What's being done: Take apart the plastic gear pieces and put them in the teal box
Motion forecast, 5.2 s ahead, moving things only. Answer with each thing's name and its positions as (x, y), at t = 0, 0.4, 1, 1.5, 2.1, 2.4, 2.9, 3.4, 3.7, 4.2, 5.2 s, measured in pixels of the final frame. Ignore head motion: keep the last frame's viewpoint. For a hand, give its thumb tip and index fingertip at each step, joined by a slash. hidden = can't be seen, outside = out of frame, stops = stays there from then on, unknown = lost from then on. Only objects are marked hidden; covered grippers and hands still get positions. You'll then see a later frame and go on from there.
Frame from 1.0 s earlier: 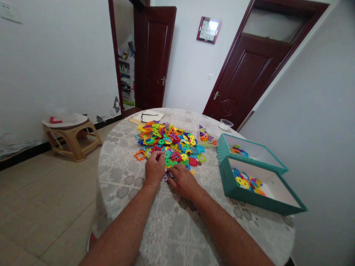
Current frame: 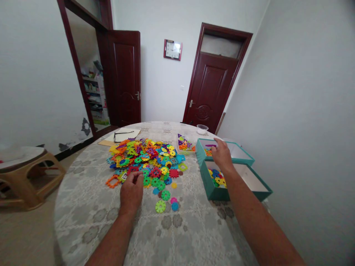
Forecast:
lime green gear: (160, 206) (160, 206) (160, 206) (160, 206) (158, 207) (159, 206) (162, 204) (162, 201) (162, 201) (165, 200) (167, 200)
green gear: (166, 195) (166, 195) (166, 195) (166, 195) (166, 195) (166, 195) (167, 196) (167, 196) (169, 198) (178, 187) (178, 188)
small light blue disc: (175, 207) (175, 207) (175, 207) (175, 208) (172, 205) (172, 203) (173, 200) (173, 198) hidden hidden hidden
left hand: (142, 175)/(143, 175) (146, 178)/(146, 177) (159, 208)/(157, 197) (160, 213)/(159, 203) (161, 214)/(160, 204) (160, 214)/(158, 206) (161, 212)/(160, 202) (162, 207)/(161, 196) (163, 207)/(163, 197) (164, 205)/(165, 195) (163, 205)/(163, 200)
right hand: (215, 146)/(213, 139) (170, 202)/(162, 200) (183, 194)/(176, 190) (178, 210)/(177, 205) (174, 206)/(172, 206) (175, 203)/(171, 198) (171, 200)/(166, 192) (170, 202)/(166, 193) (171, 204)/(171, 200) (179, 191)/(177, 185) (177, 191)/(177, 191)

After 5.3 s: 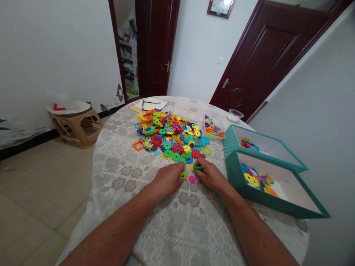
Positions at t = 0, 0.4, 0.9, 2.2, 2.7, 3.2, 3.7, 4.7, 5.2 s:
green gear: (197, 168) (197, 166) (209, 164) (250, 155) hidden hidden hidden hidden hidden
small pink disc: (192, 179) (192, 179) (192, 179) (192, 179) (192, 179) (191, 166) (192, 169) (193, 175) (190, 176)
bunch of green and blue gears: hidden hidden hidden (182, 161) (182, 161) (182, 161) (182, 159) (184, 176) (182, 175)
left hand: (180, 179)/(183, 175) (187, 178)/(187, 178) (187, 174)/(185, 175) (175, 163)/(177, 158) (176, 169)/(176, 166) (175, 169)/(178, 164) (178, 171)/(180, 171) (174, 178)/(180, 174) (175, 178)/(182, 171)
right hand: (196, 171)/(195, 169) (194, 169)/(193, 165) (205, 165)/(200, 159) (247, 157)/(244, 153) (193, 179)/(192, 176) (191, 168)/(189, 164) (187, 162)/(185, 162) (192, 178)/(193, 180) (190, 179)/(186, 174)

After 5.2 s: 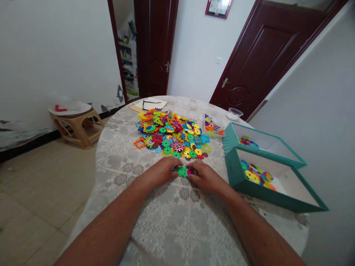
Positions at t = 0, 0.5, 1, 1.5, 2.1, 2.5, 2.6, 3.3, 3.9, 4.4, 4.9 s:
small pink disc: (190, 172) (196, 190) (196, 190) (196, 190) (196, 190) (196, 190) (196, 190) (196, 189) (190, 182) (190, 178) (232, 143)
bunch of green and blue gears: (183, 171) (183, 173) (183, 168) (192, 164) (182, 175) (185, 174) (187, 171) (244, 139) hidden hidden hidden
left hand: (175, 174)/(182, 168) (177, 176)/(180, 171) (182, 174)/(188, 162) (187, 171)/(190, 152) (182, 159)/(185, 154) (184, 159)/(189, 154) (185, 159)/(189, 154) (196, 196)/(197, 192) (191, 188)/(189, 180) (191, 186)/(187, 180) (192, 182)/(185, 180)
right hand: (190, 176)/(186, 170) (188, 178)/(188, 174) (184, 174)/(182, 168) (193, 164)/(191, 162) (183, 177)/(180, 171) (186, 175)/(180, 169) (189, 173)/(182, 167) (251, 139)/(244, 134) (195, 184)/(195, 185) (190, 181)/(189, 184) (235, 146)/(231, 143)

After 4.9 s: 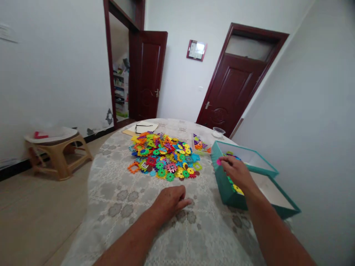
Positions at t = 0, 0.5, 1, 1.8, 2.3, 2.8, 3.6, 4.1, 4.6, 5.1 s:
pile of colorful plastic gears: (164, 154) (164, 154) (164, 154) (169, 160) (167, 161) (170, 164) (176, 166) (179, 166) (179, 158) (177, 158)
small dark blue disc: hidden hidden hidden hidden hidden (155, 177) (185, 232) (187, 239) (190, 223) (192, 211)
bunch of green gears: hidden hidden hidden hidden hidden hidden (181, 225) (184, 226) (187, 189) (191, 196)
lime square window piece: hidden hidden hidden (144, 168) (144, 168) (145, 194) (175, 209) hidden hidden hidden
left hand: (189, 203)/(182, 202) (187, 193)/(181, 198) (179, 182)/(177, 184) (144, 142)/(138, 139) (149, 147)/(148, 144) (162, 159)/(159, 154) (175, 161)/(171, 162) (192, 260)/(186, 206) (190, 197)/(185, 172) (176, 194)/(178, 179)
right hand: (223, 163)/(219, 161) (194, 189)/(186, 187) (187, 201)/(181, 202) (185, 203)/(179, 204) unknown

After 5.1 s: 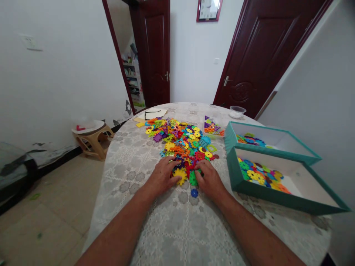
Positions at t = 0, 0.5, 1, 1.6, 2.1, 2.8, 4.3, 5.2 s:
bunch of green gears: (193, 179) (194, 179) (196, 176) (198, 175) (198, 176) (200, 172) (255, 177) (255, 177)
yellow square toothed piece: hidden hidden hidden hidden hidden hidden (168, 168) (177, 171)
left hand: (178, 176)/(180, 163) (170, 167)/(177, 162) (188, 184)/(189, 177) (194, 194)/(195, 179) (189, 186)/(189, 178) (187, 183)/(190, 178) (168, 173)/(168, 162) (173, 176)/(180, 163)
right hand: (198, 171)/(194, 171) (193, 185)/(194, 175) (206, 172)/(205, 171) (201, 175)/(200, 171) (200, 178)/(201, 174) (201, 175)/(198, 172) (208, 168)/(203, 161) (184, 182)/(182, 173)

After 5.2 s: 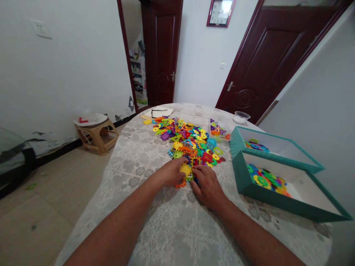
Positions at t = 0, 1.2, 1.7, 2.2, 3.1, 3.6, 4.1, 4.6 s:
yellow square toothed piece: (186, 170) (187, 173) (192, 169) (195, 166) (191, 178) (195, 170) (194, 170) (204, 170)
orange square frame piece: hidden (180, 185) (180, 185) (180, 185) (186, 182) (188, 180) (185, 178) (184, 175)
left hand: (182, 175)/(189, 163) (166, 197)/(165, 201) unknown
right hand: (193, 181)/(191, 172) (192, 180)/(189, 177) (198, 176)/(194, 171) (201, 174)/(198, 167) (199, 187)/(189, 177) (198, 180)/(191, 169) (200, 175)/(199, 162) (201, 169)/(202, 166)

